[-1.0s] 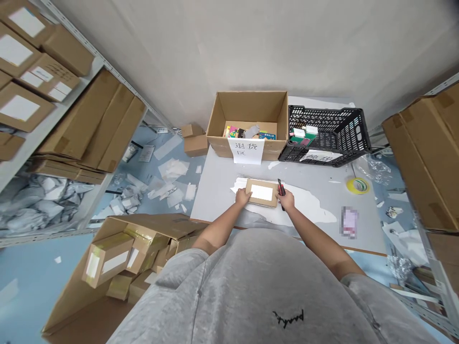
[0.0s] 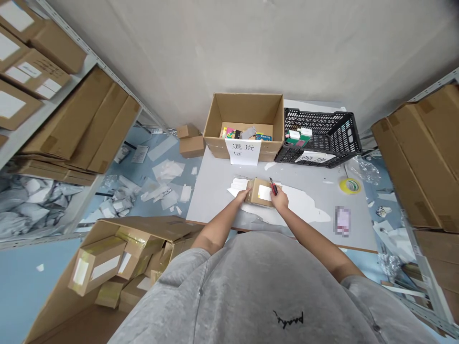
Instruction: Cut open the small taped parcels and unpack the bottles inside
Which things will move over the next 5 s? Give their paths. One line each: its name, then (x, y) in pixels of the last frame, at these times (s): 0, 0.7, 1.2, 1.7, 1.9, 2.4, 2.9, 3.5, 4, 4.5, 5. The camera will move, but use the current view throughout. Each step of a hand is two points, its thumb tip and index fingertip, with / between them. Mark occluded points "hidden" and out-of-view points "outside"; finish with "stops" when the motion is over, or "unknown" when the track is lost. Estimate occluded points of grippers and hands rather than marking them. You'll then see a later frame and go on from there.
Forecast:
small taped cardboard parcel: (261, 192) (265, 189) (265, 189) (261, 190) (260, 190) (262, 189) (265, 185) (275, 188) (264, 188) (257, 189) (256, 188)
red and black utility knife: (273, 187) (278, 184) (280, 186) (279, 187) (272, 188) (276, 188) (279, 184) (289, 185) (277, 190) stops
left hand: (252, 187)/(251, 192) (257, 187)/(252, 182) (257, 189)/(251, 188) unknown
right hand: (272, 192)/(273, 187) (273, 189)/(276, 184) (279, 189)/(279, 186) (275, 192)/(277, 188) (271, 194)/(271, 192) (274, 195)/(275, 190) (276, 188)/(277, 185) (285, 186)/(284, 190) (274, 190)/(272, 189) stops

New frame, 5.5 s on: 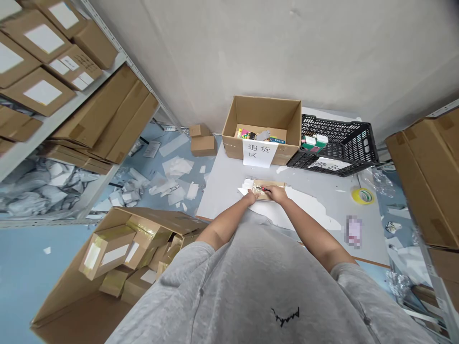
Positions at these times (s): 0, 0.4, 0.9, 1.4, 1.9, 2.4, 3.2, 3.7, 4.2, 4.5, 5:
red and black utility knife: (275, 191) (266, 191) (274, 189) (292, 193) (301, 195) (276, 188) (284, 191) (300, 195) (272, 190) (279, 190) (294, 194)
left hand: (261, 194)/(250, 191) (259, 193)/(252, 189) (259, 192)/(250, 188) (258, 191)/(249, 187) (259, 192)/(252, 181) (266, 196)/(255, 178) stops

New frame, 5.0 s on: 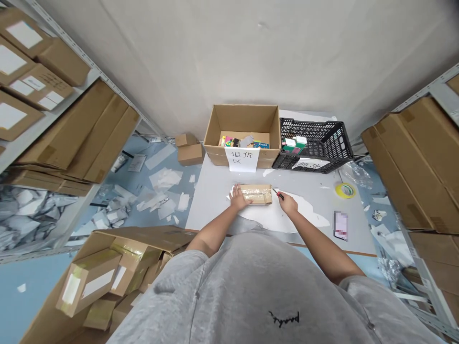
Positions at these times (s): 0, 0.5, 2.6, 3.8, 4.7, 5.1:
left hand: (252, 200)/(240, 183) (263, 194)/(265, 185) (267, 193)/(266, 186) (271, 209)/(270, 196) (270, 211)/(268, 200) (270, 211)/(267, 199)
right hand: (279, 197)/(278, 194) (269, 197)/(273, 197) (272, 199)/(273, 198) unknown

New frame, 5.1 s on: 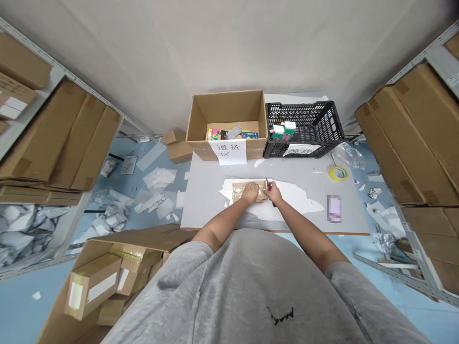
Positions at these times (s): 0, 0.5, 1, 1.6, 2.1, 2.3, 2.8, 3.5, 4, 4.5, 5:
red and black utility knife: (270, 191) (274, 196) (274, 203) (273, 204) (276, 204) (274, 201) (269, 190) (269, 196) (269, 185) (269, 188) (269, 190)
left hand: (262, 202)/(259, 190) (266, 200)/(260, 190) (265, 200)/(261, 190) (265, 201)/(261, 192) (261, 202)/(261, 189) (257, 201)/(258, 183) (259, 192)/(247, 174) (250, 183)/(242, 178) (237, 187)/(226, 181) (255, 187)/(253, 176) (254, 185)/(257, 179)
right hand: (263, 190)/(268, 186) (269, 188)/(270, 188) (269, 194)/(268, 194) (267, 197)/(266, 200) (270, 198)/(269, 200) (270, 194)/(269, 196) (264, 191)/(266, 188) (260, 200)/(268, 197) (263, 189)/(266, 189) unknown

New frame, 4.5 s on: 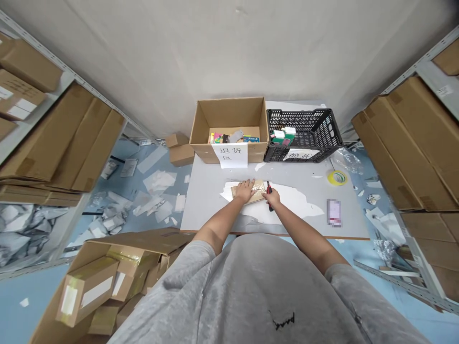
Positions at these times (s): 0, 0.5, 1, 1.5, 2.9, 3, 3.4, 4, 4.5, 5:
red and black utility knife: (269, 191) (269, 193) (266, 198) (264, 198) (263, 198) (263, 200) (261, 200) (262, 200) (269, 191) (270, 190)
left hand: (256, 190)/(254, 180) (255, 188)/(258, 182) (259, 189)/(261, 181) (258, 189)/(261, 181) (258, 189)/(260, 182) (258, 190)/(260, 182) (259, 189)/(260, 182) (260, 189)/(259, 181) (262, 202)/(261, 188) (262, 204)/(259, 194)

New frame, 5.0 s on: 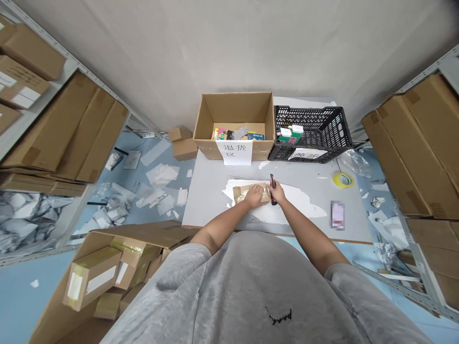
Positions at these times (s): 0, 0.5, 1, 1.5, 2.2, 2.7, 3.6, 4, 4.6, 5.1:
red and black utility knife: (273, 189) (277, 200) (277, 205) (279, 206) (275, 206) (273, 204) (271, 199) (271, 202) (273, 203) (267, 192)
left hand: (265, 203)/(262, 193) (267, 203)/(263, 193) (267, 206)/(264, 196) (267, 204)/(264, 196) (265, 199)/(264, 198) (265, 198)/(263, 198) (262, 198)/(260, 195) (262, 198)/(261, 197) (262, 200)/(261, 196) (248, 205)/(249, 191)
right hand: (268, 186)/(271, 186) (274, 199)/(271, 194) (273, 201)/(270, 197) (273, 202)/(270, 198) (272, 201)/(268, 198) (271, 200)/(268, 198) (269, 199)/(268, 194) (269, 202)/(268, 196) (271, 204)/(271, 200) (263, 197)/(267, 190)

